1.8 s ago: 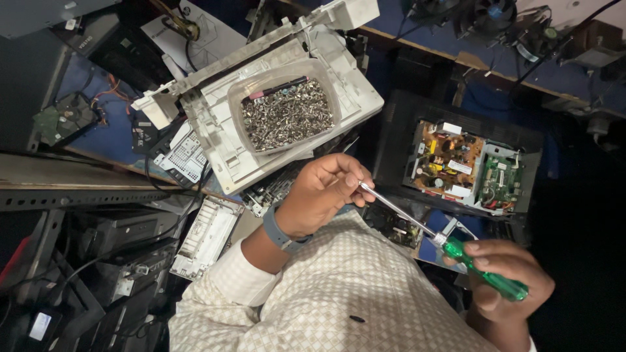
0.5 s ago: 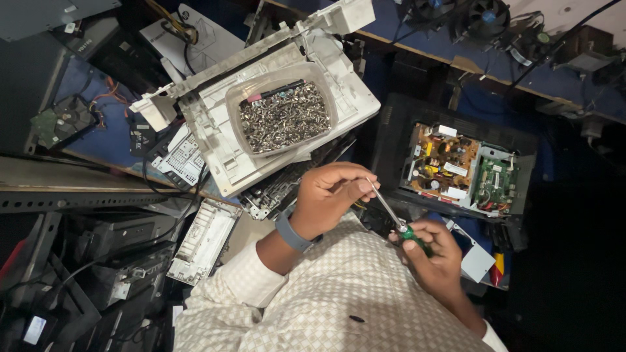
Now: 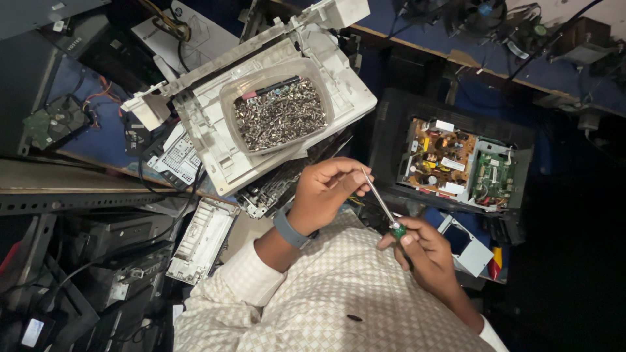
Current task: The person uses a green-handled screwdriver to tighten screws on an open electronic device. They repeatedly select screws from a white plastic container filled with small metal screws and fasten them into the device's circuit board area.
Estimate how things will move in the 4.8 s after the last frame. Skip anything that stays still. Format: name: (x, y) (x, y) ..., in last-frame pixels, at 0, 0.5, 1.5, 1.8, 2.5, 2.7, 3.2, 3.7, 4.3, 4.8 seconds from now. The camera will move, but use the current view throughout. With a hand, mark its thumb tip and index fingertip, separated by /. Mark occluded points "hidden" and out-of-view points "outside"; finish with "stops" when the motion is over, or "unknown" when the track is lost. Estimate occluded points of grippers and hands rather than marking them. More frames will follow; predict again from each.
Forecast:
green-handled screwdriver: (396, 228) (402, 219) (406, 237) (407, 237) (408, 237) (411, 236) (430, 239) (441, 239) (451, 233) (452, 235)
left hand: (361, 176)/(367, 172) (360, 163)/(367, 163) (414, 144)/(426, 140) (416, 145)/(427, 141) (417, 155)/(418, 153) (422, 156)/(422, 154) (433, 150)/(458, 133) (428, 151)/(434, 145) (440, 154)/(444, 147) (422, 140)/(425, 129)
right hand: (407, 236)/(395, 223) (403, 233)/(417, 215) (406, 250)/(412, 232) (408, 249)/(413, 233) (410, 247)/(414, 229) (413, 247)/(417, 230) (432, 251)/(435, 233) (443, 250)/(447, 229) (453, 246)/(454, 227) (456, 249)/(454, 229)

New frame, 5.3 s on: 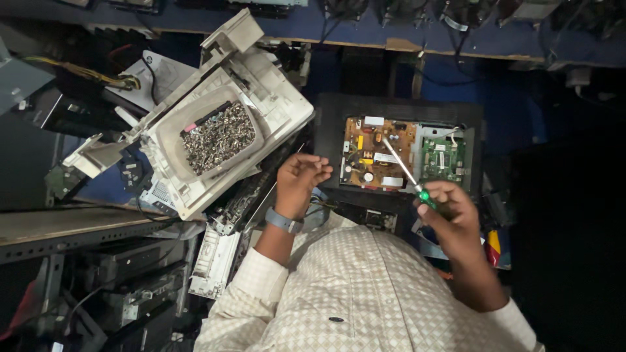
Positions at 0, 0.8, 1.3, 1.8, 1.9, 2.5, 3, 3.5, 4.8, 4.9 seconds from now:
green-handled screwdriver: (422, 194) (372, 146) (352, 141) (353, 144) (353, 144) (355, 146) (386, 129) (396, 119) (351, 119) (352, 118)
left hand: (316, 164)/(316, 160) (325, 143)/(324, 137) (329, 143)/(328, 135) (335, 146)/(338, 138) (337, 146)/(339, 138) (337, 147)/(341, 137) (341, 150)/(343, 139) (340, 150)/(338, 140) stops
right hand: (420, 209)/(425, 187) (355, 155)/(358, 131) (346, 148)/(347, 136) (346, 151)/(344, 133) (347, 151)/(345, 134) (348, 152)/(343, 131) (394, 145)/(402, 128) (400, 120)/(443, 83) (343, 134)/(353, 80) (342, 132)/(356, 83)

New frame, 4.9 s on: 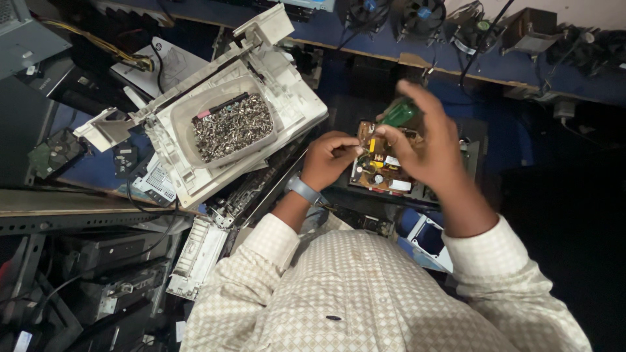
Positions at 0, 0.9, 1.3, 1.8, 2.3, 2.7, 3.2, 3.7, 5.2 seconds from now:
green-handled screwdriver: (394, 116) (386, 117) (373, 112) (375, 114) (379, 113) (388, 126) (374, 128) (371, 125) (375, 148)
right hand: (381, 129)/(406, 83) (353, 113)/(367, 105) (368, 121)/(365, 102) (373, 122)/(359, 101) (360, 120)/(364, 101) (359, 125)/(382, 112) (351, 131)/(376, 116) (349, 138)/(376, 117) (372, 155)/(370, 147)

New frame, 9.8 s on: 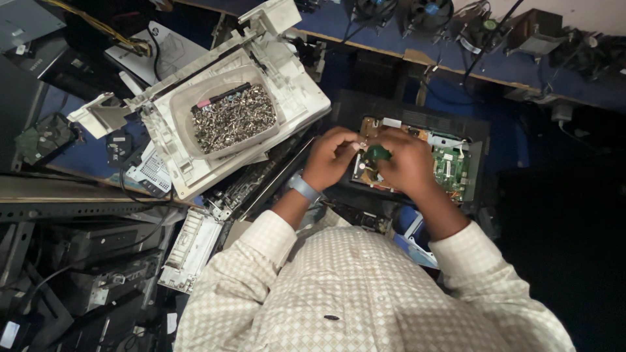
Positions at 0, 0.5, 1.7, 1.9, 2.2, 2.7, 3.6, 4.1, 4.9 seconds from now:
green-handled screwdriver: (376, 154) (374, 147) (373, 152) (365, 155) (367, 149) (394, 188) hidden hidden hidden
left hand: (358, 145)/(362, 140) (358, 144)/(359, 137) (359, 147)/(357, 138) (354, 149)/(353, 141) (339, 140)/(336, 133) (185, 125)/(175, 122) (199, 123)/(195, 119) stops
right hand: (382, 155)/(368, 140) (378, 153)/(368, 140) (377, 159)/(363, 141) (369, 159)/(358, 141) (366, 155)/(359, 137) (370, 190)/(372, 171) (370, 236)/(375, 237) stops

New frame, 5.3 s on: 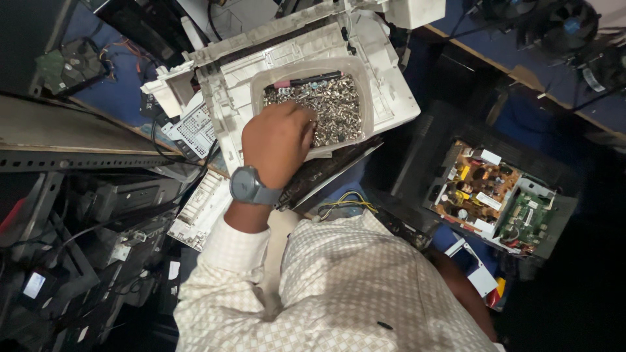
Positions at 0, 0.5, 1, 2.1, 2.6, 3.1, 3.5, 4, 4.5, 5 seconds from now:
green-handled screwdriver: hidden hidden hidden hidden hidden hidden outside (553, 347) (538, 328) (549, 323)
small metal screw: hidden hidden hidden hidden hidden hidden hidden (456, 254) (452, 246) (464, 237)
left hand: (310, 126)/(312, 122) (325, 120)/(327, 121) (326, 122)/(330, 117) (326, 125)/(329, 124) (329, 127)/(325, 128) (341, 134)/(333, 131) (397, 212)/(408, 204) (441, 250)/(453, 234) (446, 250)/(458, 238) (456, 239)/(468, 228)
right hand: (419, 257)/(417, 248) (418, 254)/(415, 247) (417, 254)/(416, 249) (416, 254)/(416, 246) (413, 256)/(415, 244) (430, 260)/(431, 257) outside/(543, 334) outside outside/(557, 340) outside/(562, 329)

